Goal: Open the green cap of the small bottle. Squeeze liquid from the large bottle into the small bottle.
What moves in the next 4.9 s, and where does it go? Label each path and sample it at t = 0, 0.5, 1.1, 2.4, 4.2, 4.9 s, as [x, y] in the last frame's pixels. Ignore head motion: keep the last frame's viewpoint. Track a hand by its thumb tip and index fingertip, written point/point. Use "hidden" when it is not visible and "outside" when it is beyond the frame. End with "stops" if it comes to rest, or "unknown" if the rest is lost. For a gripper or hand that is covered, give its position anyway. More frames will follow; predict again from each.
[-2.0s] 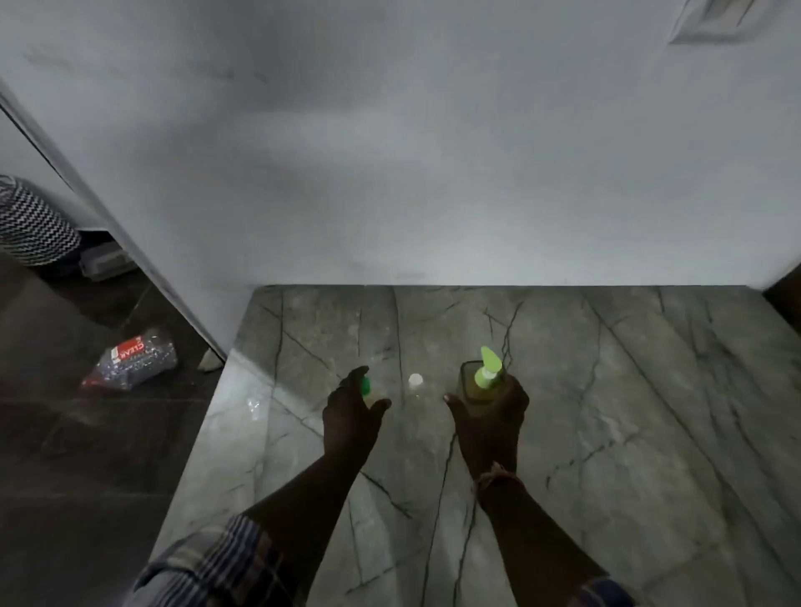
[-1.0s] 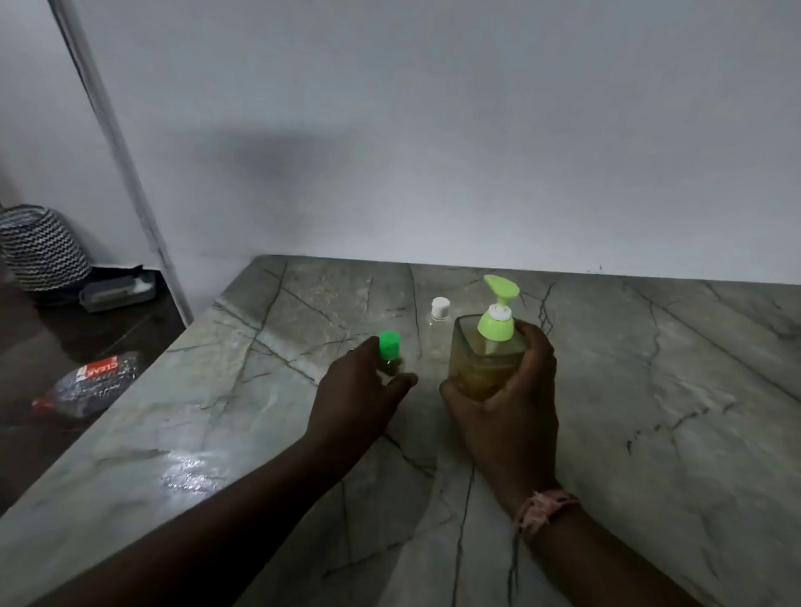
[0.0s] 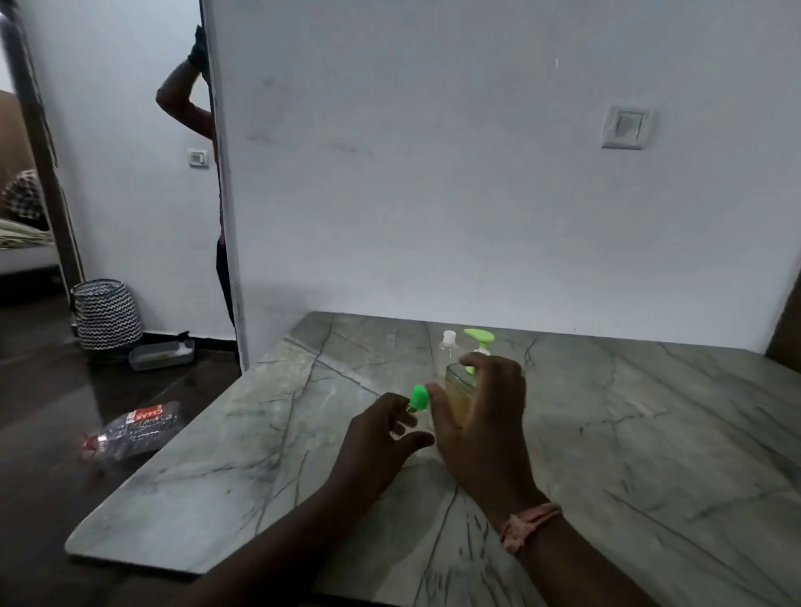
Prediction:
small clear plastic bottle: [404, 423] [409, 419] [400, 419] [388, 416] [353, 398] [404, 378]
small green bottle cap: [419, 397] [423, 388] [411, 388] [398, 392] hidden [347, 395]
left hand: [431, 437]/[417, 408] [429, 430]/[418, 399] [421, 428]/[412, 413] [404, 425]/[397, 414] [372, 396]/[364, 394] [418, 383]/[415, 359]
right hand: [432, 388]/[465, 356] [399, 380]/[416, 397] [394, 393]/[392, 392] [383, 371]/[384, 362] [372, 353]/[367, 348] [480, 320]/[459, 339]

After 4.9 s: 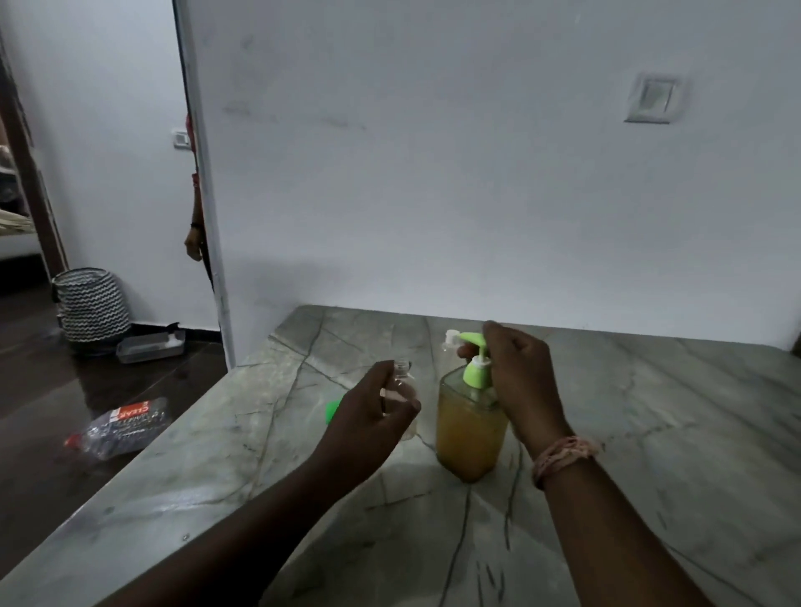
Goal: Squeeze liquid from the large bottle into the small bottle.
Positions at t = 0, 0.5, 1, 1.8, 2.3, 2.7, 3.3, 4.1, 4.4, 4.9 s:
small clear plastic bottle: [399, 393] [413, 367] [416, 361] [417, 365] [415, 363] [413, 365] [410, 369] stops
large bottle with green pump: [472, 423] [463, 411] stops
left hand: [416, 399]/[413, 370] [421, 377]/[412, 350] [423, 369]/[418, 339] [410, 367]/[420, 344] [413, 370]/[413, 345] unknown
right hand: [490, 325]/[465, 348] [445, 296]/[428, 336] [452, 324]/[445, 335] [440, 310]/[437, 341] [434, 298]/[424, 356] unknown

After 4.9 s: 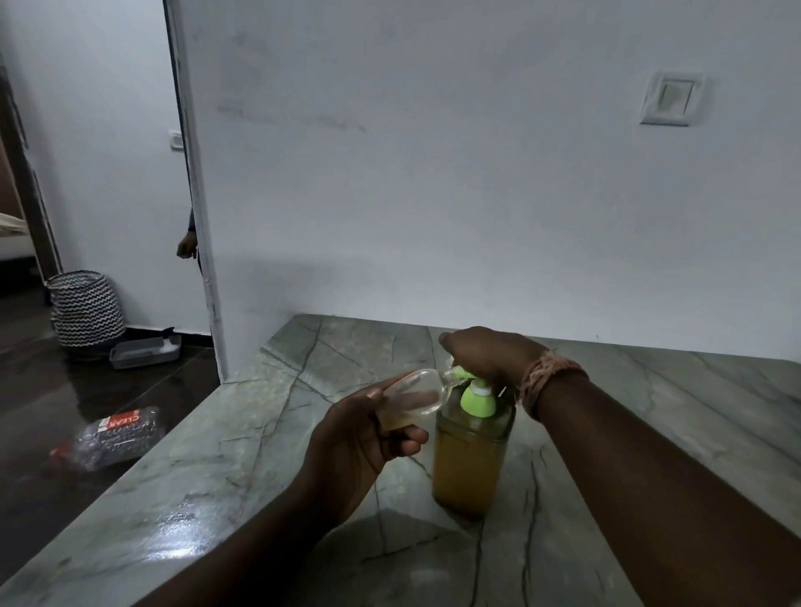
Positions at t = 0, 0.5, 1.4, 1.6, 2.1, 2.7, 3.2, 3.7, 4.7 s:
left hand: [377, 394]/[417, 380] [378, 389]/[414, 377] [380, 389]/[415, 376] [381, 390]/[414, 377] [382, 390]/[414, 378] [385, 393]/[416, 377] [383, 392]/[413, 373] [387, 396]/[415, 375] [398, 404]/[423, 384]

